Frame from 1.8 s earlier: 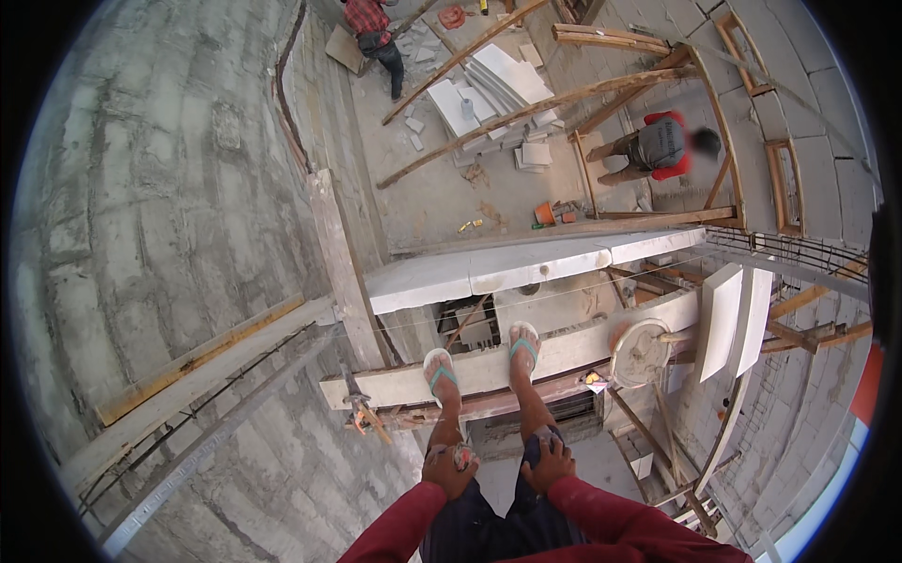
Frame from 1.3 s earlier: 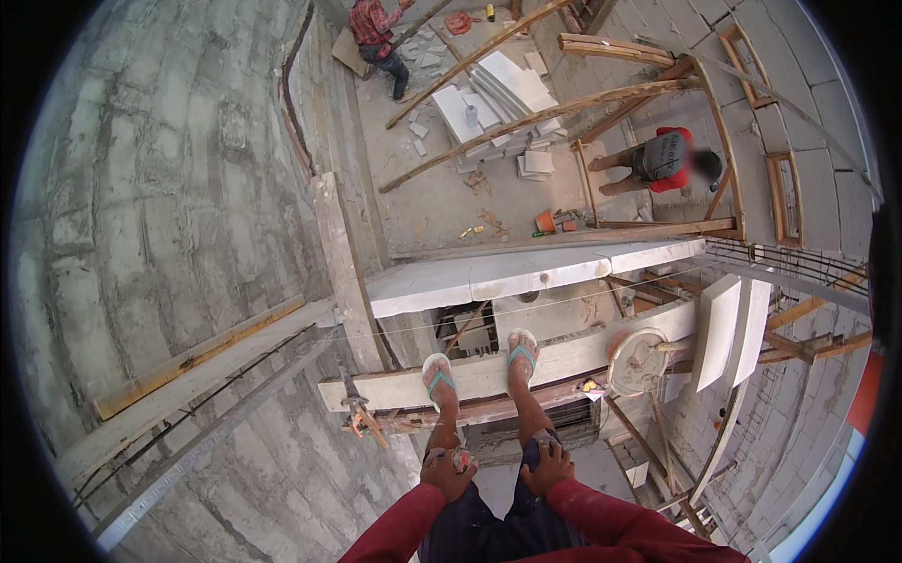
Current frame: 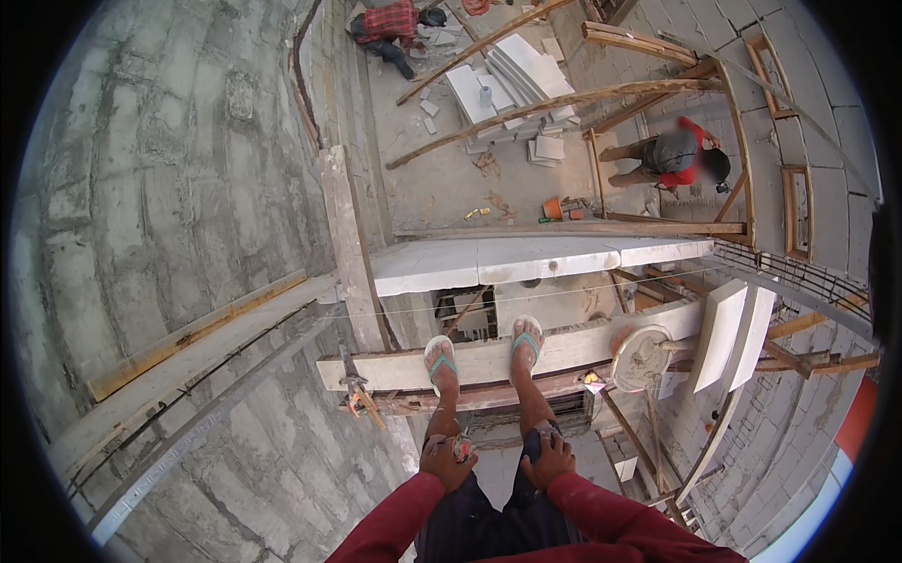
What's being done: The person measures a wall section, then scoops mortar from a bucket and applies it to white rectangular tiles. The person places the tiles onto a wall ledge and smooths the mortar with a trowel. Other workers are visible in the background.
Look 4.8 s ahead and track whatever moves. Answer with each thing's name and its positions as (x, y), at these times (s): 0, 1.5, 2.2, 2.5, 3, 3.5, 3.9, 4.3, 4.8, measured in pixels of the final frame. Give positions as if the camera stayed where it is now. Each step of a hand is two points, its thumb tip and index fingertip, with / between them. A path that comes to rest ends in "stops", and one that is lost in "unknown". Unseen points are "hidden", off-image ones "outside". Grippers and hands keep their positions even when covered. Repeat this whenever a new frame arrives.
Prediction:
right hand: (525, 461)/(546, 432) (522, 457)/(543, 431) (543, 212)/(557, 180) (537, 418)/(551, 391) (529, 333)/(549, 308) (579, 230)/(591, 214) (589, 232)/(593, 216) (591, 227)/(593, 209) (589, 226)/(594, 202)

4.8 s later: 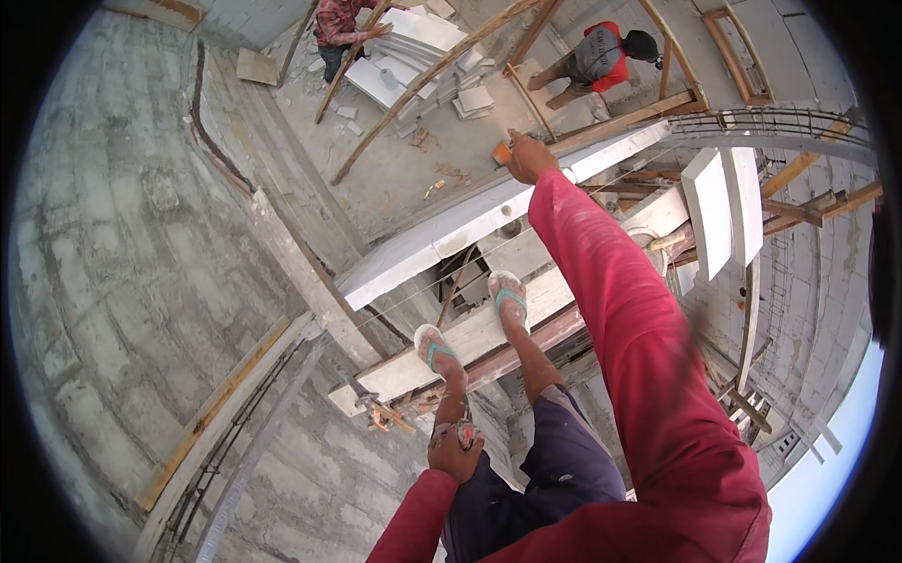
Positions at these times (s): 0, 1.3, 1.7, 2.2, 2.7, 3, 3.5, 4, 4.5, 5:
red and silver tape measure: (465, 435) (477, 432) (447, 434) (410, 395) (394, 379) (396, 378) (398, 377) (386, 384) stops
small white rectangular block: hidden (290, 352) (290, 352) (290, 352) (290, 352) (290, 352) (312, 355) (326, 406) (350, 429) (372, 396)
left hand: (480, 436)/(464, 431) (484, 431)/(460, 427) (447, 430)/(437, 427) (416, 390)/(399, 398) (401, 374)/(384, 384) (403, 374)/(385, 383) (403, 373)/(385, 382) (388, 365)/(370, 382) (349, 361)/(341, 336) (392, 371)/(359, 357)
right hand: (511, 156)/(508, 131) (505, 305)/(497, 281) (480, 294)/(473, 275) (416, 264)/(404, 252) (351, 217)/(336, 202) (349, 222)/(327, 197) (357, 237)/(331, 212) (325, 254)/(321, 232) (374, 315)/(359, 282) (396, 351)/(351, 333)

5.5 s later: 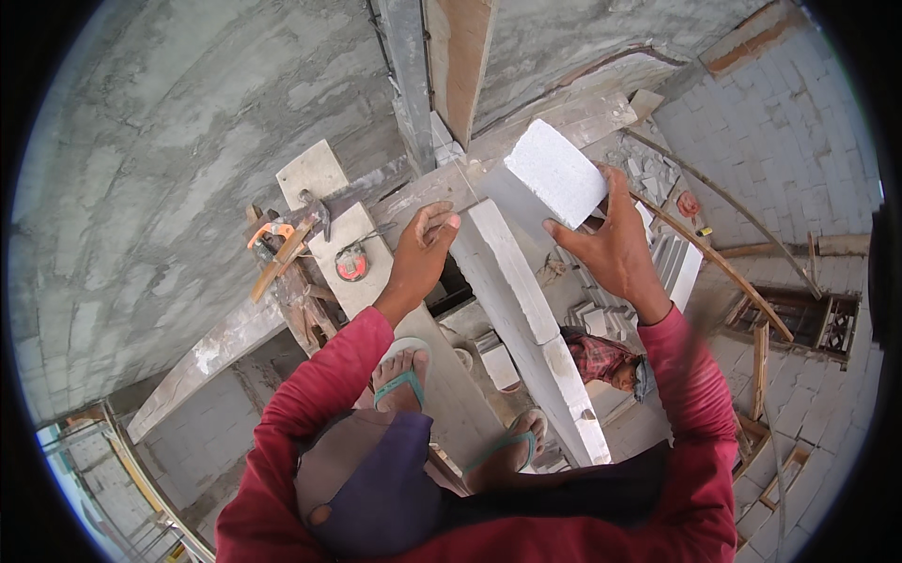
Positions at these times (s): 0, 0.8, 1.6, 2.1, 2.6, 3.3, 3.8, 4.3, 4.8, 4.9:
small white rectangular block: (543, 183) (418, 101) (353, 101) (328, 99) (328, 97) (327, 96) (321, 94) (316, 96) stops
left hand: (460, 221)/(451, 206) (416, 206)/(425, 211) (422, 217)/(431, 219) (433, 227)/(442, 233) (438, 248)/(446, 250) (444, 253)/(444, 247) (450, 279)/(453, 273) stops
right hand: (551, 225)/(592, 171) (451, 145)/(492, 123) (443, 133)/(484, 113) (450, 140)/(486, 116) (451, 136)/(482, 113) (466, 135)/(474, 115) (465, 146)/(478, 114) (464, 144)/(480, 118) (460, 147)/(481, 117) (457, 146)/(483, 115)

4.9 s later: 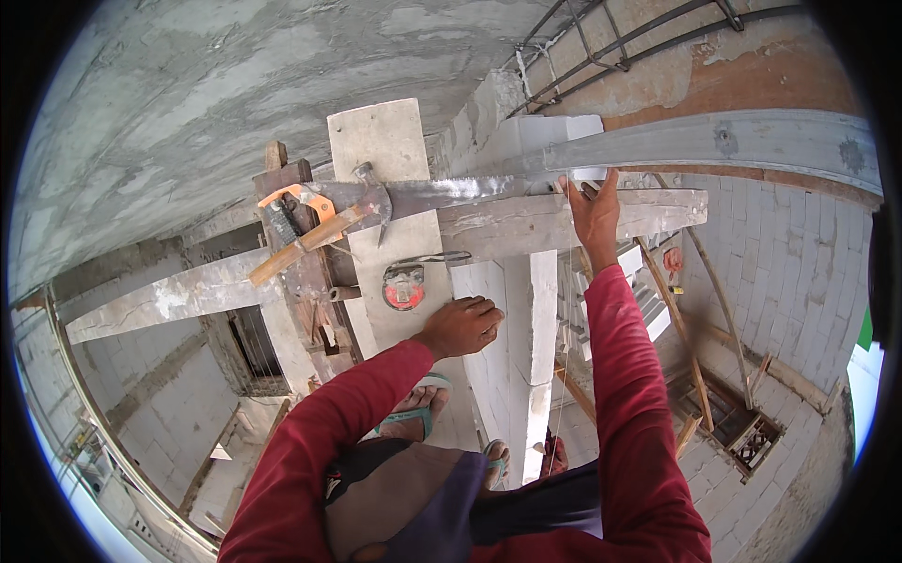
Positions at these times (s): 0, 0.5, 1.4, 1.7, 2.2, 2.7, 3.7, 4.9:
small white rectangular block: (564, 145) (565, 146) (567, 147) (570, 151) (589, 179) (636, 272) (318, 369) (583, 473)
left hand: (494, 325)/(498, 318) (494, 325)/(496, 319) (495, 325)/(497, 320) (494, 326)/(494, 321) (492, 324)/(492, 318) (486, 320)/(488, 309) (309, 417)/(229, 325) (629, 477)/(622, 437)
right hand: (560, 182)/(600, 162) (558, 177)/(599, 173) (560, 174)/(583, 176) (564, 177)/(586, 180) (583, 205)/(611, 199) (634, 317)/(664, 298) (581, 423)/(591, 382) outside

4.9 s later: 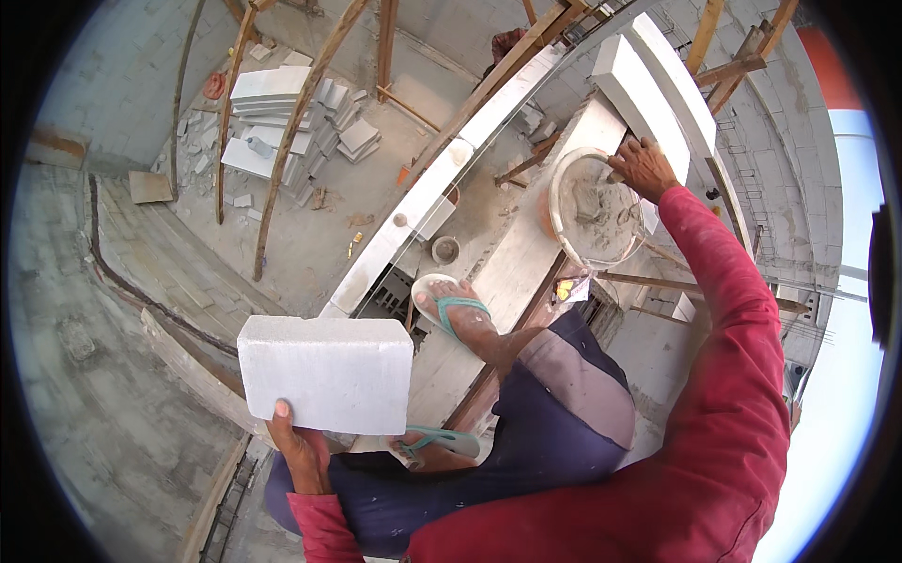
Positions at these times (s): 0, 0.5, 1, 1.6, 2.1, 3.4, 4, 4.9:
small white rectangular block: (327, 374) (374, 315) (425, 302) (420, 295) (443, 283) (498, 222) (519, 209) (528, 201)
wooden-handled mortar trowel: (615, 176) (631, 230) (627, 235) (627, 220) (638, 230) (621, 247) (647, 239) (640, 208)
left hand: (274, 402)/(271, 372) (331, 343)/(311, 310) (400, 325)/(367, 292) (389, 317)/(359, 287) (394, 305)/(374, 262) (449, 232)/(454, 219) (470, 226)/(484, 211) (479, 218)/(509, 206)
right hand: (624, 170)/(618, 161) (636, 258)/(642, 248) (638, 243)/(646, 242) (634, 235)/(645, 232) (645, 242)/(649, 251) (627, 251)/(615, 270) (656, 291)/(636, 272) (620, 311)/(644, 257)

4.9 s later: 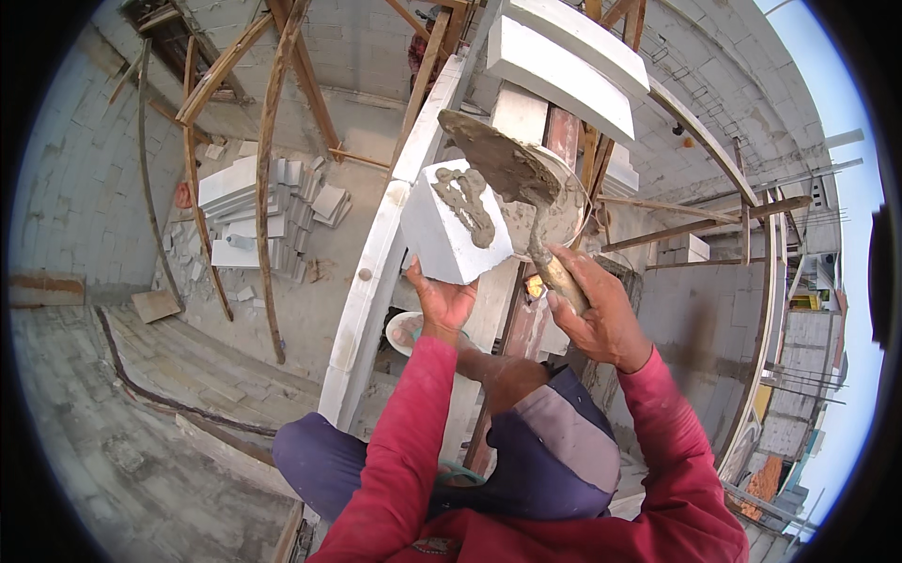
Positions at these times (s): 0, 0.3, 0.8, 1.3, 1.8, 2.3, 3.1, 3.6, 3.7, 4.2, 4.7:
small white rectangular block: (454, 221) (452, 224) (430, 219) (416, 234) (402, 244) (414, 226) (383, 217) (307, 322) (309, 362) (291, 515) (282, 544)
wooden-handled mortar trowel: (527, 190) (509, 261) (511, 249) (482, 253) (554, 227) (536, 221) (564, 223) hidden hidden hidden hidden
left hand: (410, 254)/(441, 232) (405, 256)/(440, 234) (396, 260)/(436, 243) (401, 272)/(445, 253) (358, 280)/(385, 251) (374, 270)/(392, 244) (347, 268)/(367, 243) (240, 338)/(269, 311) (250, 367)/(271, 334) (292, 522)/(249, 504) outside
right hand: (549, 302)/(549, 239) (535, 290)/(534, 259) (552, 280)/(544, 248) (532, 302)/(523, 266) (578, 247)/(582, 261) (563, 301)/(555, 277) (577, 277)/(580, 256) (447, 218)/(441, 187) (335, 275)/(321, 237) (273, 507)/(249, 486) (286, 541)/(256, 532)

